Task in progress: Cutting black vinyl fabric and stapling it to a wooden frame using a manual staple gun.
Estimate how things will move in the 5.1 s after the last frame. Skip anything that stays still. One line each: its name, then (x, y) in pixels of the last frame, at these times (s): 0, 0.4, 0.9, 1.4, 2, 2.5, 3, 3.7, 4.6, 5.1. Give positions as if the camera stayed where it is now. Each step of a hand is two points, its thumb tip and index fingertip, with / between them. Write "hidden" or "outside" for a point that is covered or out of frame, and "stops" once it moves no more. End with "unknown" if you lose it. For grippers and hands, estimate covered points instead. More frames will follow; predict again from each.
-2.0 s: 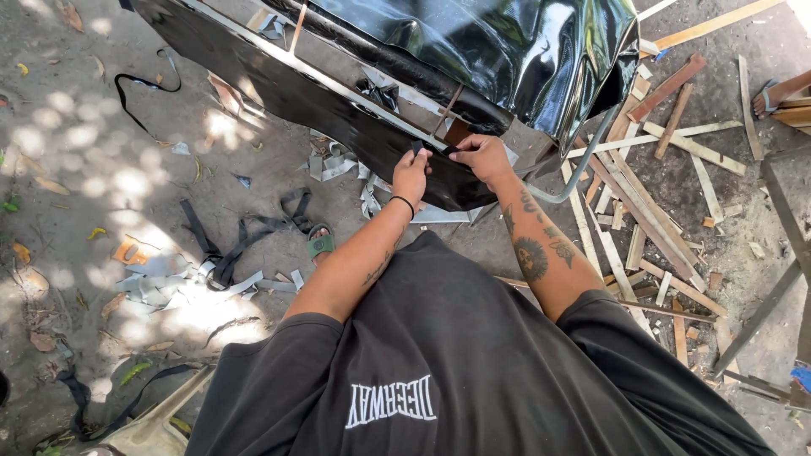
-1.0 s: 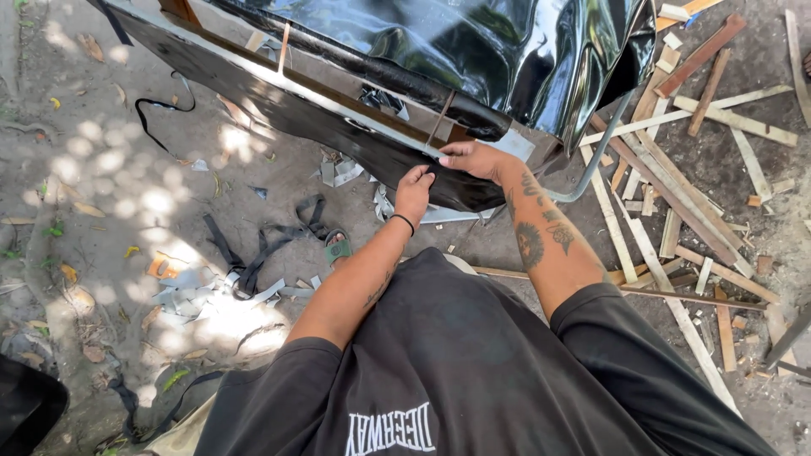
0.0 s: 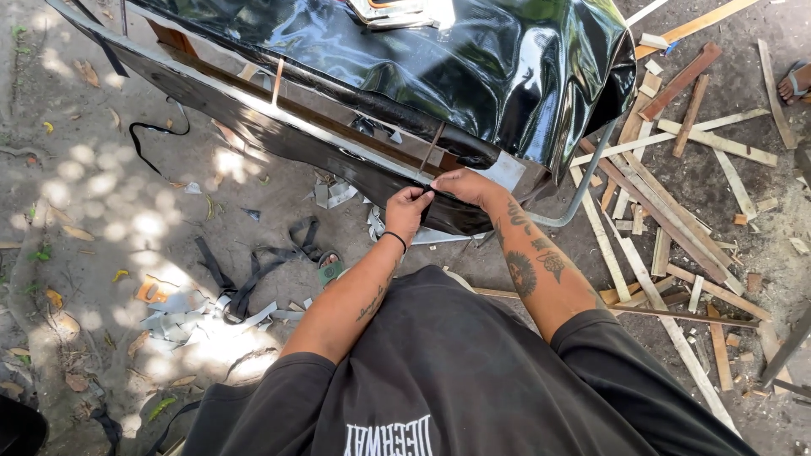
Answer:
metal staple gun: (398, 11) (398, 11) (398, 11) hidden hidden hidden hidden (420, 216) (423, 206) (422, 207)
left hand: (430, 192)/(428, 194) (431, 191)/(428, 194) (431, 191)/(427, 194) (431, 192)/(428, 194) (422, 192)/(405, 188) (401, 50)/(399, 29) unknown
right hand: (431, 182)/(428, 184) (429, 186)/(427, 180) (436, 191)/(435, 177) (436, 186)/(436, 175) (434, 186)/(434, 176) (438, 185)/(437, 180) (439, 186)/(440, 177) (439, 190)/(439, 180) (439, 191)/(437, 181) (449, 186)/(438, 182)

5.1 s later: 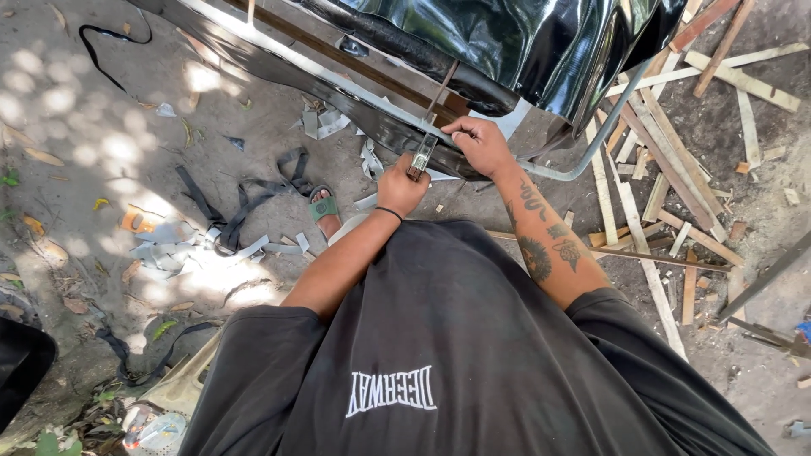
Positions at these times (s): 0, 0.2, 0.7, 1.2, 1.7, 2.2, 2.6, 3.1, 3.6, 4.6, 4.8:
metal staple gun: (422, 156) (424, 155) (426, 152) (423, 165) (430, 153) (428, 157) (429, 159) (430, 160) (435, 152) (219, 264) (101, 189)
left hand: (420, 170)/(415, 171) (423, 171)/(415, 171) (425, 169)/(418, 166) (423, 187)/(419, 171) (429, 176)/(423, 165) (428, 176)/(421, 170) (434, 176)/(422, 172) (436, 170)/(424, 171) (433, 168)/(425, 167) (238, 273)/(227, 271) (124, 202)/(126, 202)
right hand: (454, 135)/(441, 129) (459, 130)/(440, 125) (463, 130)/(443, 127) (466, 130)/(447, 127) (467, 125)/(449, 127) (468, 121)/(449, 128) (472, 117)/(452, 125) (473, 123)/(456, 115) (476, 129)/(459, 113) (479, 121)/(480, 116) (455, 104)/(450, 117)

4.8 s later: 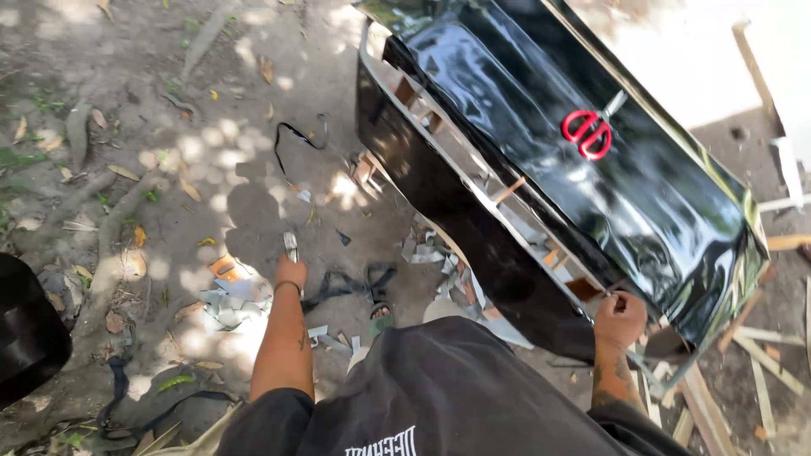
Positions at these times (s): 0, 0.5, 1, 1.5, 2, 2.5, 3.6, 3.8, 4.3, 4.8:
metal staple gun: (291, 248) (273, 232) (253, 215) (264, 107) (384, 120) (405, 96) (376, 136) (372, 145) (364, 153) (363, 150)
red-handled scissors: (594, 125) (594, 125) (576, 129) (585, 280) (630, 360) (664, 375) (652, 430) (626, 420) (620, 422) (645, 382)
glossy black vinyl sheet: (583, 165) (583, 165) (583, 165) (583, 165) (583, 165) (583, 165) (531, 174) (521, 173) (514, 175) (511, 168)
left hand: (302, 265)/(298, 265) (327, 331)/(321, 326) (266, 219)/(261, 226) (273, 92)/(263, 86) (390, 99)/(386, 102) (432, 84)/(426, 95) (407, 128)/(401, 130) (403, 135)/(398, 136) (392, 143)/(389, 143) (393, 142)/(388, 141)
right hand: (619, 301)/(615, 309) (600, 153)/(604, 151) (579, 121)/(600, 129) (612, 285)/(602, 297) (649, 356)/(656, 356) (695, 365)/(697, 357) (681, 419)/(680, 415) (651, 405)/(652, 405) (642, 406)/(649, 410) (686, 368)/(690, 372)

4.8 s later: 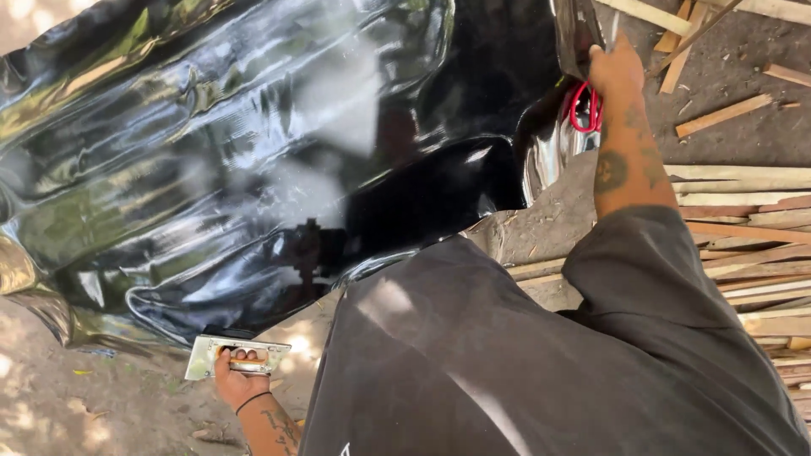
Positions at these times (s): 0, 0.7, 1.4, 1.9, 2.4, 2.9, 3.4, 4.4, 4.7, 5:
metal staple gun: (234, 358) (244, 362) (180, 284) (225, 177) (234, 176) stops
red-handled scissors: (592, 91) (591, 83) (521, 90) (339, 133) (348, 141) stops
glossy black vinyl sheet: (285, 152) (288, 154) (299, 150) (299, 150) (299, 150) (306, 143) (306, 145) (322, 123) (318, 122) (309, 120)
left hand: (225, 349)/(224, 352) (234, 354)/(230, 355) (211, 291)/(170, 278) (258, 194)/(243, 174) (154, 85)/(145, 67) outside outside outside outside outside
right hand: (598, 48)/(609, 35) (583, 49)/(582, 34) (499, 36)/(499, 17) (306, 101)/(320, 48) (486, 178)/(501, 164) (496, 202)/(498, 205) (492, 201)/(506, 202) (481, 208)/(499, 210) (479, 209)/(496, 206) (539, 201)/(525, 200)

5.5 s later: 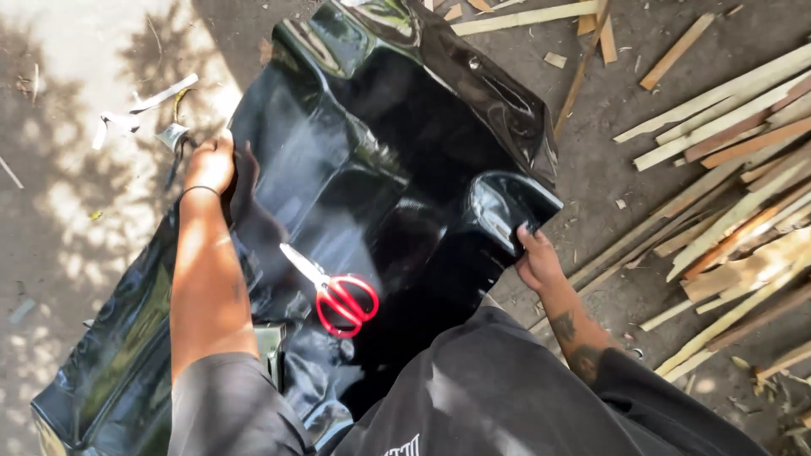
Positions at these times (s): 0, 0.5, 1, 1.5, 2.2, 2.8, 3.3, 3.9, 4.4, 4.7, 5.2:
glossy black vinyl sheet: (317, 247) (341, 222) (347, 228) (349, 221) (363, 214) (366, 214) (369, 214) (361, 211) (360, 199) (360, 200) (354, 205)
left hand: (229, 125)/(220, 137) (294, 21)/(279, 37) (277, 36)/(275, 53) (281, 41)/(275, 54) (349, 15)/(335, 28) (320, 10)/(329, 5) (315, 22)/(343, 29) (356, 15)/(332, 31) (350, 17)/(326, 30) (344, 12)/(333, 18) (327, 20)/(318, 42)
right hand: (523, 225)/(520, 219) (538, 198)/(530, 209) (541, 197)/(531, 199) (543, 191)/(533, 193) (546, 193)/(533, 195) (549, 195)/(535, 196) (544, 195)/(534, 206) (544, 197)/(535, 216) (545, 223)/(532, 226) (526, 233)/(524, 251) (528, 235)/(521, 252)

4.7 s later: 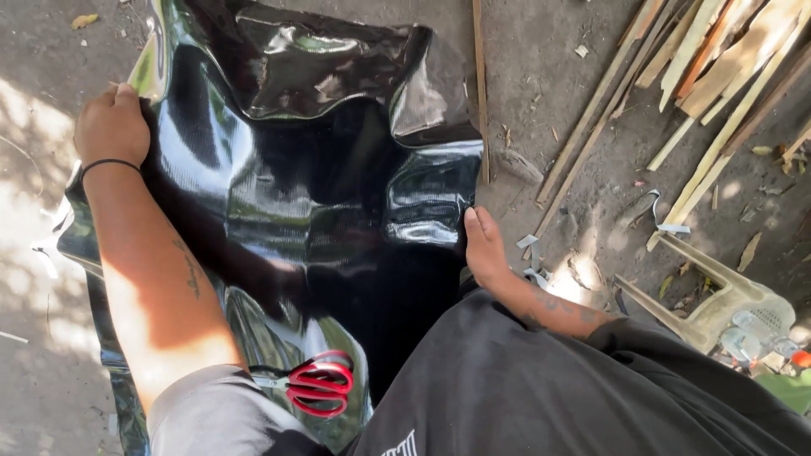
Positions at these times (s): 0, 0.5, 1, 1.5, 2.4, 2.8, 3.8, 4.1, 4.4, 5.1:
glossy black vinyl sheet: (298, 241) (297, 242) (293, 238) (290, 237) (285, 235) (292, 241) (276, 282) (275, 277) (274, 268) (272, 266)
left hand: (119, 85)/(120, 87) (117, 91)/(131, 121) (121, 98)/(128, 124) (117, 96)/(109, 120) (101, 119)/(124, 105) (115, 105)/(129, 101) (141, 108)/(116, 89) (133, 98)/(119, 90) (102, 106)/(132, 95) (129, 97)/(138, 117)
right hand: (471, 210)/(478, 230) (475, 209)/(477, 229) (473, 202)/(467, 220) (471, 191)/(464, 214) (474, 195)/(463, 223) (476, 196)/(473, 217) (455, 204)/(455, 188) (429, 228)/(419, 195) (438, 229)/(430, 191) (455, 232)/(450, 185)

